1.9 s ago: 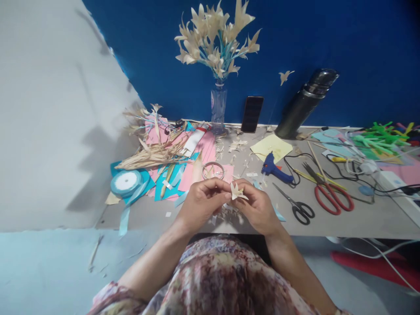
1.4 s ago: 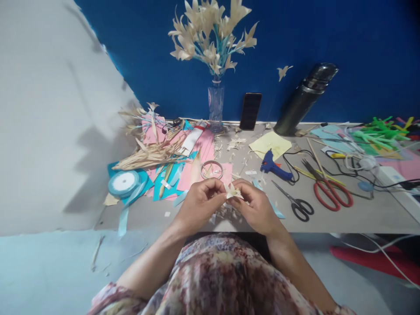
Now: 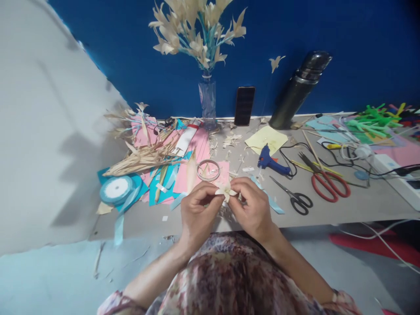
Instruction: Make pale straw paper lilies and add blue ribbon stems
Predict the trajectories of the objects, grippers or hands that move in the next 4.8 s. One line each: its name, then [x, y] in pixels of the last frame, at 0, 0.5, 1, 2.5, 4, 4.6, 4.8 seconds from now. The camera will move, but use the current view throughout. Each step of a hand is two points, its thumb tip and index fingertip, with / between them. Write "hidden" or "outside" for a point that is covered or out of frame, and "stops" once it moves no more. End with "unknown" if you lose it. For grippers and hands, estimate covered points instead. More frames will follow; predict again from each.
pale straw paper lily on a thin stem: [226, 192] [228, 191] [226, 192] [205, 195] [211, 225] [225, 228] [229, 230]
left hand: [221, 196]/[223, 199] [220, 192]/[219, 186] [223, 195]/[223, 197] [198, 193]/[203, 188] [218, 240]/[210, 229] [217, 234]/[220, 213] [215, 230]/[218, 217]
right hand: [234, 193]/[228, 197] [237, 193]/[231, 195] [232, 194]/[224, 192] [208, 226]/[200, 200] [223, 236]/[219, 224] [232, 229]/[234, 227] [237, 235]/[236, 232]

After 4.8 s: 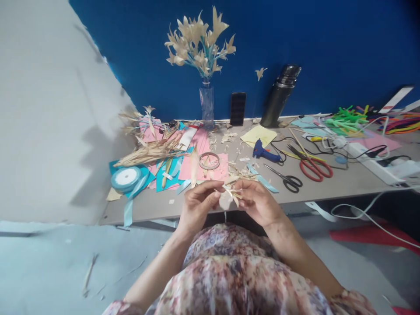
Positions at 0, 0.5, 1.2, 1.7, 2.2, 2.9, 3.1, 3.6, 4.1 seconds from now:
pale straw paper lily on a thin stem: [231, 192] [227, 203] [227, 188] [227, 190] [221, 185] [227, 186] [225, 179] [235, 133] [248, 130]
left hand: [220, 192]/[222, 184] [225, 204]/[225, 203] [229, 188]/[225, 192] [228, 186]/[226, 193] [226, 187]/[220, 193] [225, 185]/[225, 187] [224, 179]/[220, 182] [236, 124]/[229, 137] [245, 135]/[244, 136]
right hand: [238, 192]/[237, 195] [233, 199]/[234, 203] [230, 184]/[232, 189] [230, 185]/[235, 191] [233, 176]/[231, 186] [233, 183]/[236, 189] [234, 177]/[236, 184] [234, 144]/[235, 140] [253, 131]/[251, 139]

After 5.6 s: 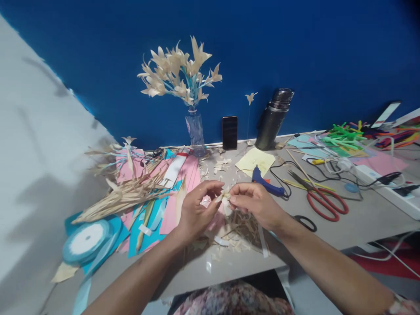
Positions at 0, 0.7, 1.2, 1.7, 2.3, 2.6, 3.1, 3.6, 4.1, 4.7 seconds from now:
pale straw paper lily on a thin stem: [224, 195] [223, 193] [216, 187] [207, 180] [205, 178] [204, 176] stops
left hand: [217, 197]/[224, 188] [220, 197]/[220, 187] [213, 197]/[212, 181] [210, 186]/[200, 179] [210, 185]/[199, 180] [210, 184]/[200, 179] [209, 184]/[201, 180] [209, 184]/[199, 179] [205, 181]/[195, 176] [206, 182]/[199, 179]
right hand: [229, 201]/[232, 204] [228, 195]/[229, 200] [230, 178]/[231, 186] [234, 188]/[232, 193] [236, 197]/[232, 200] [235, 189]/[231, 190] [233, 194]/[227, 196] [232, 193]/[229, 191] [222, 185]/[216, 190] [213, 194]/[207, 202]

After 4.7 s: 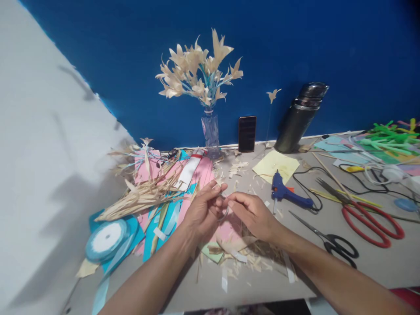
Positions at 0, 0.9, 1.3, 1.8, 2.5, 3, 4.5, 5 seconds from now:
pale straw paper lily on a thin stem: [218, 180] [219, 182] [220, 181] [221, 183] [223, 184] [223, 184] [229, 193] [228, 190]
left hand: [223, 188]/[215, 183] [225, 189]/[215, 185] [226, 190]/[216, 184] [223, 187]/[226, 189] [228, 190]/[231, 193] [230, 192]/[231, 194] [235, 198]/[233, 212] [235, 197]/[231, 208]
right hand: [231, 202]/[224, 210] [230, 206]/[224, 214] [231, 204]/[225, 214] [232, 205]/[231, 216] [232, 207]/[227, 220] [231, 204]/[227, 214] [235, 205]/[232, 211] [234, 205]/[231, 212]

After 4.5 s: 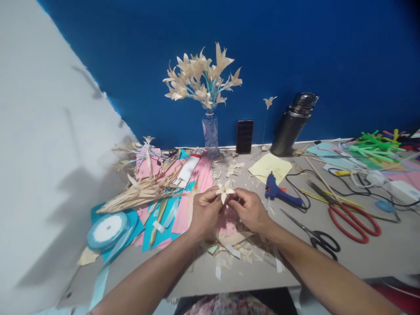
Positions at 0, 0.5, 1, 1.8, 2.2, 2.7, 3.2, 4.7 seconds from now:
pale straw paper lily on a thin stem: [225, 190] [224, 187] [227, 181] [240, 186] [237, 194] [251, 182] [247, 181] [228, 188]
left hand: [231, 194]/[229, 206] [231, 193]/[227, 203] [232, 199]/[234, 193] [229, 201]/[233, 204] [225, 199]/[228, 206] [224, 194]/[230, 193] [220, 189]/[219, 201] [225, 196]/[226, 200]
right hand: [231, 201]/[228, 207] [230, 201]/[227, 207] [233, 196]/[229, 199] [235, 191]/[234, 201] [235, 197]/[231, 201] [244, 183]/[238, 185] [251, 183]/[242, 179] [231, 195]/[230, 199]

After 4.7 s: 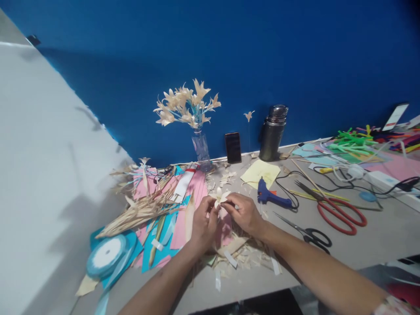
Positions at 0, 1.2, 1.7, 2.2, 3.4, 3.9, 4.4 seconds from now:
pale straw paper lily on a thin stem: [220, 197] [220, 198] [220, 194] [222, 196] hidden hidden [193, 177]
right hand: [223, 204]/[222, 208] [224, 208]/[222, 216] [224, 209]/[217, 212] [223, 208]/[218, 214] [221, 209]/[216, 212] [233, 165]/[235, 163] [236, 157]/[235, 159]

